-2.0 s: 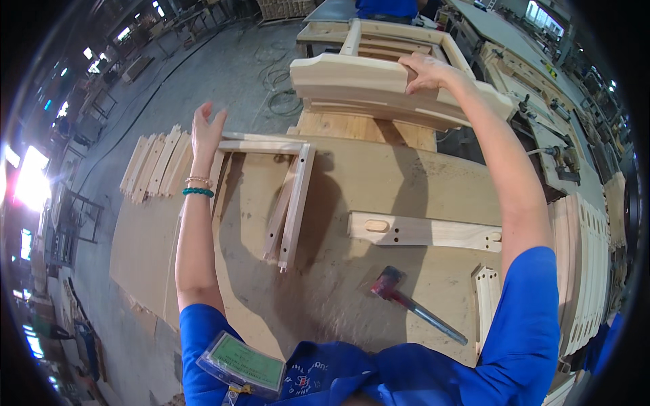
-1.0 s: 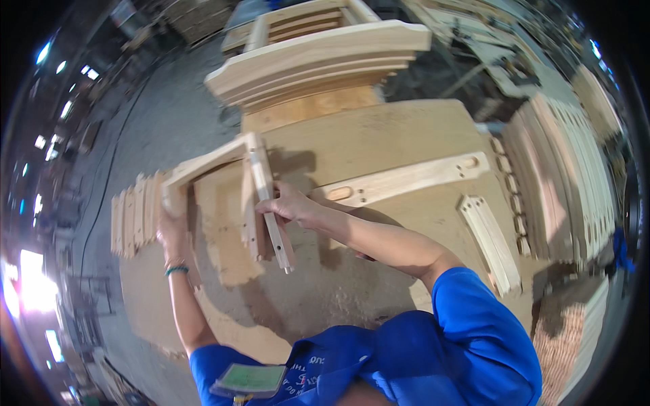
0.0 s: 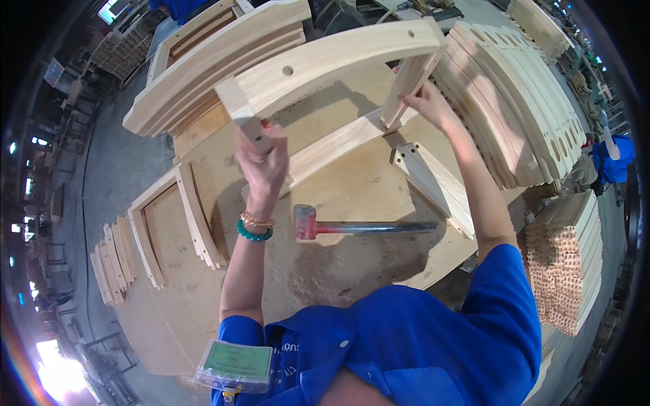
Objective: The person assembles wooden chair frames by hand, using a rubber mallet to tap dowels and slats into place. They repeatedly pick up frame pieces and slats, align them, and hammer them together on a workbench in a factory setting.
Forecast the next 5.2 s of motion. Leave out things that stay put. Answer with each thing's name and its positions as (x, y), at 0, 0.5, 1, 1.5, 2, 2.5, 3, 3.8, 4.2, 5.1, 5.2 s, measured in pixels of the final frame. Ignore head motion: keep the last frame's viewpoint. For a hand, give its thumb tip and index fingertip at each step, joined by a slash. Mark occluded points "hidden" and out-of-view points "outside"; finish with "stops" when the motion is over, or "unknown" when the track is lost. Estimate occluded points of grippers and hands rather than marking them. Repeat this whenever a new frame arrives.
red-headed rubber mallet: (345, 226) (345, 226) (339, 227) (475, 71) (500, 66) (355, 245) (347, 253) stops
U-shaped wooden chair frame: (330, 56) (332, 52) (320, 56) (324, 56) (339, 56) (322, 57) (236, 7) (149, 46) (190, 15) (181, 18) (179, 17)
long slotted wooden rail: (337, 145) (337, 145) (337, 145) (337, 145) (337, 145) (337, 145) (319, 158) (178, 83) (240, 90) (209, 69) (202, 60)
left hand: (279, 126)/(269, 124) (274, 124)/(264, 118) (269, 129)/(262, 123) (277, 124)/(268, 116) (278, 131)/(267, 122) (278, 133)/(268, 125) (205, 105)/(208, 106) (147, 241)/(141, 249) (138, 220)/(122, 225) (139, 128)/(135, 127) (135, 120)/(131, 121)
right hand: (402, 96)/(397, 68) (376, 219)/(375, 208) (379, 244)/(381, 233) (503, 112)/(486, 98) (476, 98)/(446, 93) (381, 272)/(385, 260) (336, 157)/(316, 143) (236, 136)/(221, 121) (262, 97)/(265, 98) (222, 41)/(234, 46) (214, 34)/(228, 37)

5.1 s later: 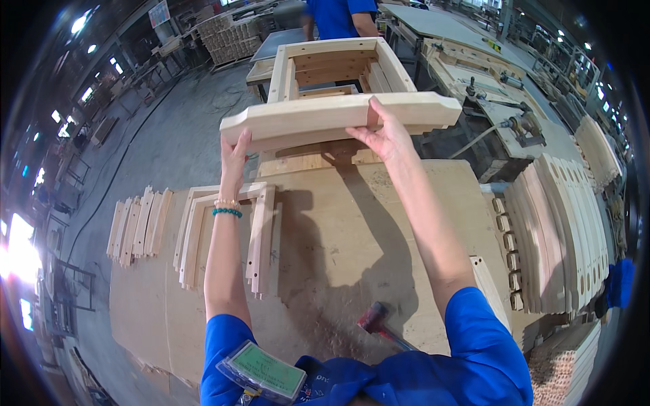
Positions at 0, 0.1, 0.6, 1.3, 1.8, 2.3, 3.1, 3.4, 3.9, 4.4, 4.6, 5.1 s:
long slotted wooden rail: (340, 114) (337, 102) (332, 85) (327, 66) (326, 66) (327, 58) (330, 50) stops
left hand: (248, 129)/(237, 123) (247, 118)/(236, 115) (243, 96)/(236, 98) (240, 85)/(234, 89) (237, 75)/(241, 78) (245, 65)/(241, 72) (264, 117)/(246, 107) (262, 116)/(246, 106) (254, 121)/(233, 110) (270, 259)/(254, 246) (265, 261)/(256, 250) (252, 244)/(244, 229)
right hand: (370, 97)/(368, 104) (365, 86)/(367, 93) (357, 77)/(363, 82) (362, 65)/(368, 77) (376, 68)/(382, 81) (374, 67)/(384, 83) (370, 97)/(357, 71) (365, 83)/(351, 59) (370, 81)/(355, 52) (370, 171)/(369, 154) (298, 256)/(297, 242) (408, 283)/(415, 261)

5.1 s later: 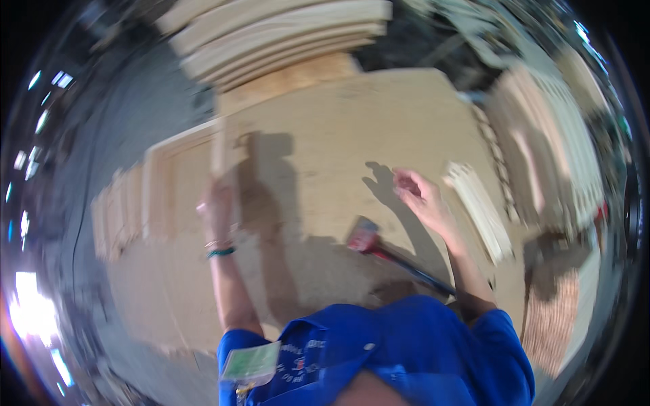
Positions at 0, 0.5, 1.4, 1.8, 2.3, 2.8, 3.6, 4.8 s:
stack of U-shaped wooden frames: (185, 138) (186, 140) (195, 155) stops
bundle of short wooden slats: (479, 211) (481, 208) (290, 300) (261, 292) (254, 286) hidden hidden (221, 316)
bundle of short wooden slats: hidden hidden hidden (586, 263) (586, 263) (586, 263) (580, 266) (253, 337)
left hand: (227, 187)/(215, 175) (224, 185)/(198, 166) (258, 292)/(266, 281) (250, 283)/(246, 261) (257, 280)/(250, 256) (530, 283)/(552, 247) (582, 281)/(597, 245) (258, 353)/(243, 320)
right hand: (396, 196)/(399, 172) (466, 227)/(486, 199) (281, 309)/(287, 289) (251, 325)/(249, 316) (351, 317)/(340, 303) (548, 326)/(554, 319) (560, 349)/(567, 344) (418, 292)/(411, 279)

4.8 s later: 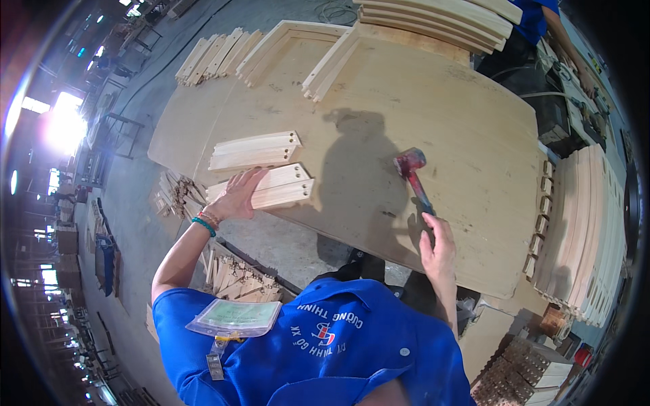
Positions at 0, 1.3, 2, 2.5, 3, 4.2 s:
red-headed rubber mallet: (417, 188) (529, 268) stops
bundle of short wooden slats: (262, 189) hidden hidden hidden hidden (256, 171)
bundle of short wooden slats: hidden (544, 399) (541, 399) (565, 378) (579, 307) (394, 135)
bundle of short wooden slats: outside outside outside outside outside (480, 258)
left hand: (253, 207)/(268, 167) (527, 404)/(560, 390) outside/(563, 383) (570, 376)/(570, 367) (580, 302)/(578, 291) (390, 162)/(400, 129)
right hand: (426, 235)/(429, 216) outside outside outside outside (462, 284)/(501, 263)

